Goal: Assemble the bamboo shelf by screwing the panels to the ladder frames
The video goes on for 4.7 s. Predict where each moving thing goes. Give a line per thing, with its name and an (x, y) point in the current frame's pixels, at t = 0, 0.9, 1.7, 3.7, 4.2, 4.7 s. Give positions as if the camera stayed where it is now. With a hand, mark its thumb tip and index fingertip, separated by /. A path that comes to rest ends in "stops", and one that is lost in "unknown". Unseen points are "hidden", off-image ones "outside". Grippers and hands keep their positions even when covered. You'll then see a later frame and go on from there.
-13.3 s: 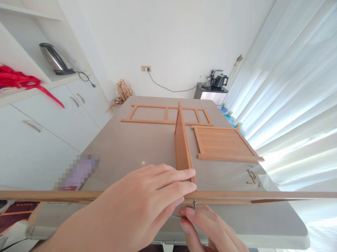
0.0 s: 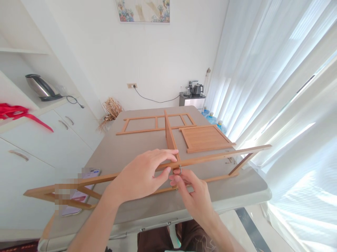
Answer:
metal hex key: (180, 172) (183, 176) (242, 219) hidden hidden hidden
solid bamboo shelf panel: (204, 138) (204, 138) (204, 138) (204, 138) (207, 135) (211, 132)
left hand: (168, 168)/(176, 165) (172, 169)/(175, 167) (153, 166)/(155, 158) unknown
right hand: (178, 177)/(174, 176) (185, 183)/(180, 184) (243, 215)/(236, 209) (224, 138)/(227, 141) unknown

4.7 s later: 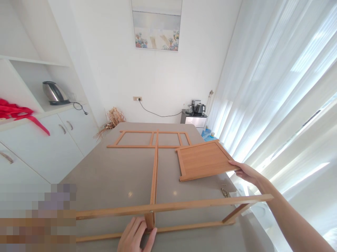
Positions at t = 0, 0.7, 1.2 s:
solid bamboo shelf panel: (204, 160) (209, 149) (232, 109)
left hand: (153, 229)/(151, 226) outside/(132, 238) (84, 205)/(92, 170)
right hand: (228, 161)/(236, 165) (222, 119)/(232, 132) (313, 38)/(331, 82)

